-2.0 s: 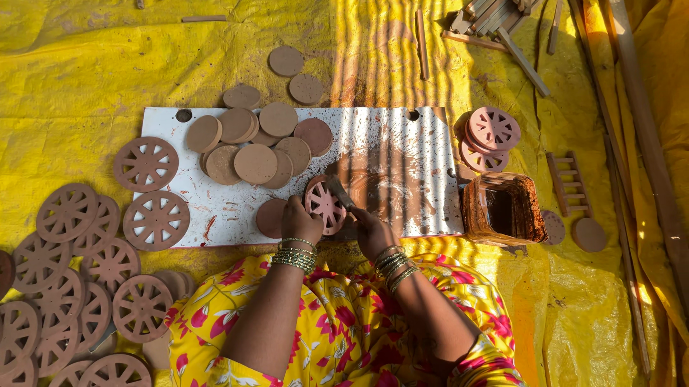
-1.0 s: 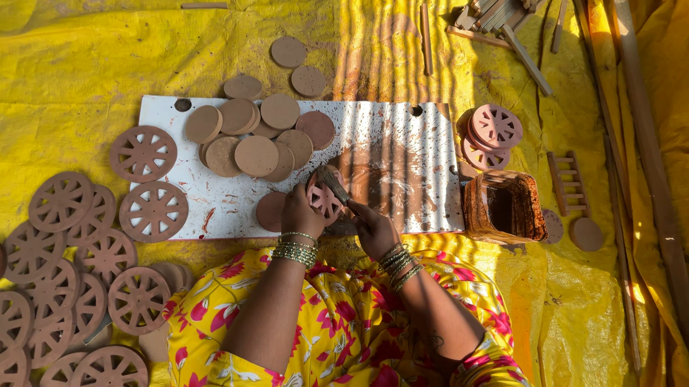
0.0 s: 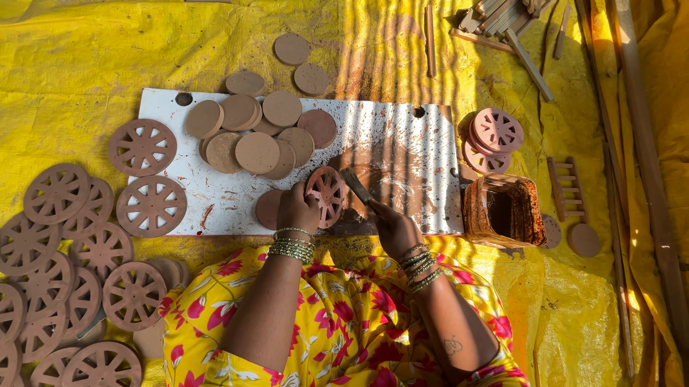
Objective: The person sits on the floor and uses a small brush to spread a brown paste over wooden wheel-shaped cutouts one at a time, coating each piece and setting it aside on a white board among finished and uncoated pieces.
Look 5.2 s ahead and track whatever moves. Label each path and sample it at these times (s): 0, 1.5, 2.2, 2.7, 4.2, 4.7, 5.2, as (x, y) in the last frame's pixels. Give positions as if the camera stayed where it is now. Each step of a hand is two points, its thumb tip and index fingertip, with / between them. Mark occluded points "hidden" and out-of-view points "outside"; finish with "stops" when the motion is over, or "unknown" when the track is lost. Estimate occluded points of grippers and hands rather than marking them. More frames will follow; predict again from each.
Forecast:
small reddish-brown spoked wooden wheel: (325, 197) (320, 189) stops
small paintbrush with red handle: (366, 199) (344, 226) (340, 237) (340, 226) (346, 211) (354, 208) (351, 206)
left hand: (310, 195)/(307, 185) (307, 193)/(301, 184) (307, 195)/(299, 186) (298, 190)/(291, 183) (301, 189)/(298, 181) stops
right hand: (374, 218)/(368, 200) (356, 243)/(350, 231) (357, 248)/(350, 238) (356, 240)/(348, 226) (363, 227)/(353, 214) (367, 221)/(359, 206) (364, 226)/(356, 212)

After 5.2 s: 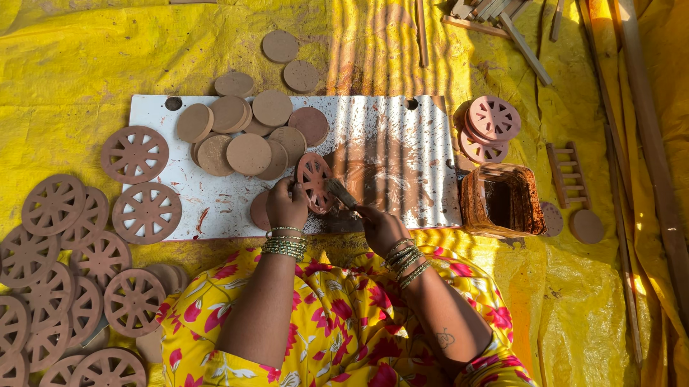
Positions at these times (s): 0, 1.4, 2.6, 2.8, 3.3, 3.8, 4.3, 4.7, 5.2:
small paintbrush with red handle: (350, 202) (340, 214) (359, 200) (363, 199) (350, 214) (355, 195) (343, 196) (348, 195) (367, 202)
left hand: (299, 182)/(297, 180) (299, 187)/(292, 185) (297, 189)/(292, 184) (299, 189)/(294, 184) (300, 189)/(293, 184) (304, 192)/(299, 185) (309, 194)/(304, 181) (308, 193)/(303, 181) (298, 190)/(295, 186)
right hand: (364, 221)/(355, 207) (359, 233)/(351, 222) (373, 216)/(365, 206) (375, 218)/(367, 206) (365, 232)/(358, 223) (367, 220)/(361, 203) (369, 220)/(360, 205) (366, 218)/(359, 202) (379, 219)/(369, 207)

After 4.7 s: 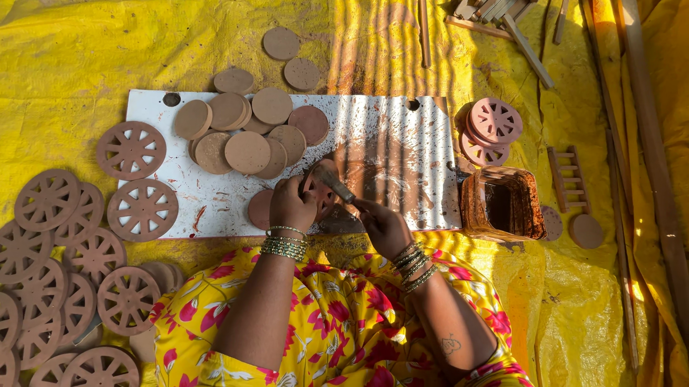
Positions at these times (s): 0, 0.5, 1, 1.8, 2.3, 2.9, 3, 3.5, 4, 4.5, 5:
small paintbrush with red handle: (347, 195) (366, 203) (335, 214) (377, 192) (338, 206) (361, 195) (358, 192) (367, 195) (366, 203) (382, 206) (356, 211)
left hand: (307, 192)/(302, 180) (297, 189)/(293, 185) (300, 185)/(298, 189) (295, 186)/(291, 183) (295, 186)/(290, 183) (305, 189)/(300, 173) (312, 198)/(301, 167) (310, 191)/(300, 161) (310, 188)/(305, 162) (311, 197)/(311, 165) (303, 194)/(293, 162)
right hand: (365, 218)/(358, 203) (378, 219)/(368, 208) (356, 235)/(345, 225) (390, 212)/(385, 196) (360, 234)/(352, 215) (375, 222)/(367, 202) (375, 219)/(367, 200) (367, 218)/(363, 204) (369, 218)/(362, 211) (399, 217)/(397, 206) (368, 212)/(362, 205)

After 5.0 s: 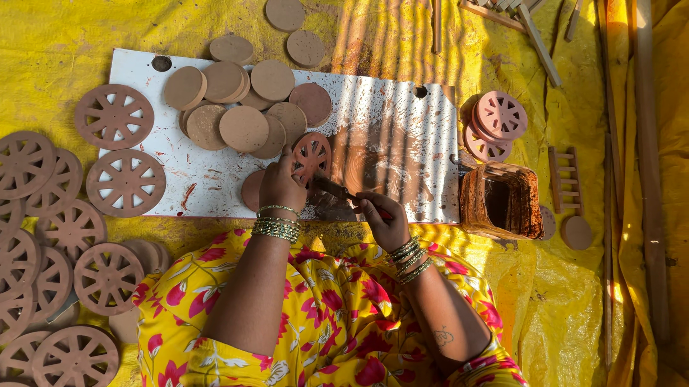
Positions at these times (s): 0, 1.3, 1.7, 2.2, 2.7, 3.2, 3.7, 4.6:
small reddish-brown spoked wooden wheel: (310, 161) (318, 161) stops
left hand: (297, 176)/(289, 142) (306, 178)/(301, 142) (304, 179)/(300, 142) (305, 181)/(301, 143) (308, 183)/(305, 143) stops
right hand: (363, 200)/(357, 192) (367, 215)/(362, 205) (365, 223)/(350, 215) (342, 218)/(345, 211) (346, 217)/(341, 205) (348, 214)/(344, 204) (342, 214)/(337, 206) (351, 214)/(345, 207)

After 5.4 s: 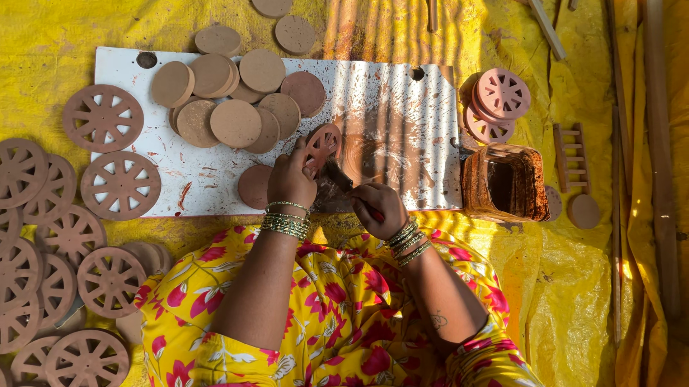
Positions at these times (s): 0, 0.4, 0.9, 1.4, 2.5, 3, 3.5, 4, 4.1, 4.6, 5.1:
small reddish-brown spoked wooden wheel: (320, 151) (313, 154) (313, 156) (311, 157) (310, 155) (312, 156) (307, 155) (303, 154) (300, 154) (304, 156) (305, 151)
small paintbrush with red handle: (350, 190) (370, 179) (368, 184) (344, 195) (342, 194) (345, 193) (332, 196) (332, 196) (329, 194) (334, 194) (335, 188)
left hand: (305, 171)/(301, 137) (305, 161)/(295, 137) (306, 165)/(294, 135) (302, 165)/(295, 133) (297, 166)/(292, 136) (299, 166)/(295, 138) (293, 166)/(288, 136) (289, 165)/(283, 138) (285, 164)/(278, 136) (287, 163)/(281, 139) (290, 164)/(283, 146)
right hand: (357, 202)/(351, 196) (371, 184)/(369, 179) (365, 182)/(362, 180) (349, 198)/(342, 197) (349, 201)/(342, 198) (350, 199)/(343, 196) (342, 201)/(333, 201) (332, 200)/(327, 202) (331, 199)/(325, 203) (335, 201)/(334, 197) (334, 196)/(336, 193)

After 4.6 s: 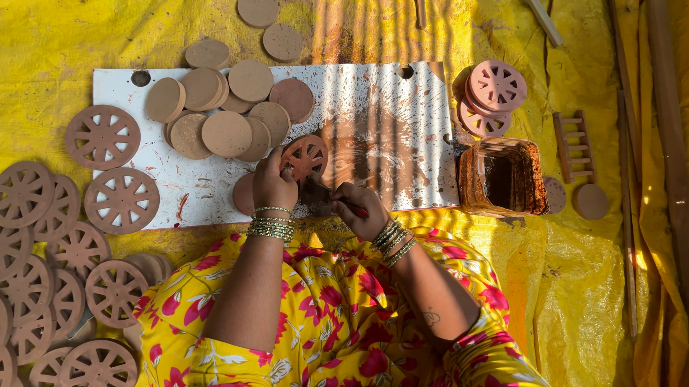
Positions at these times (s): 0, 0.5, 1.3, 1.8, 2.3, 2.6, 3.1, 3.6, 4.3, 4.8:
small reddish-brown spoked wooden wheel: (304, 160) (305, 155) (310, 159) (317, 158) (320, 161) (319, 161) (314, 161) (291, 155) (307, 164) (306, 159)
small paintbrush with red handle: (334, 197) (335, 190) (344, 188) (351, 184) (352, 187) (347, 192) (329, 200) (334, 200) (366, 169) (341, 189)
left hand: (287, 168)/(280, 145) (291, 169)/(282, 152) (295, 173)/(287, 153) (301, 173)/(295, 151) (302, 174)/(297, 152) (301, 173)/(295, 153) (299, 176)/(290, 154) (290, 163)/(278, 148) (294, 167)/(286, 146) (292, 167)/(282, 143)
right hand: (335, 203)/(334, 199) (333, 199)/(335, 196) (348, 195)/(348, 187) (351, 187)/(350, 181) (357, 190)/(354, 188) (350, 192)/(348, 191) (335, 210)/(332, 205) (334, 205)/(331, 199) (363, 164)/(362, 162) (344, 194)/(341, 188)

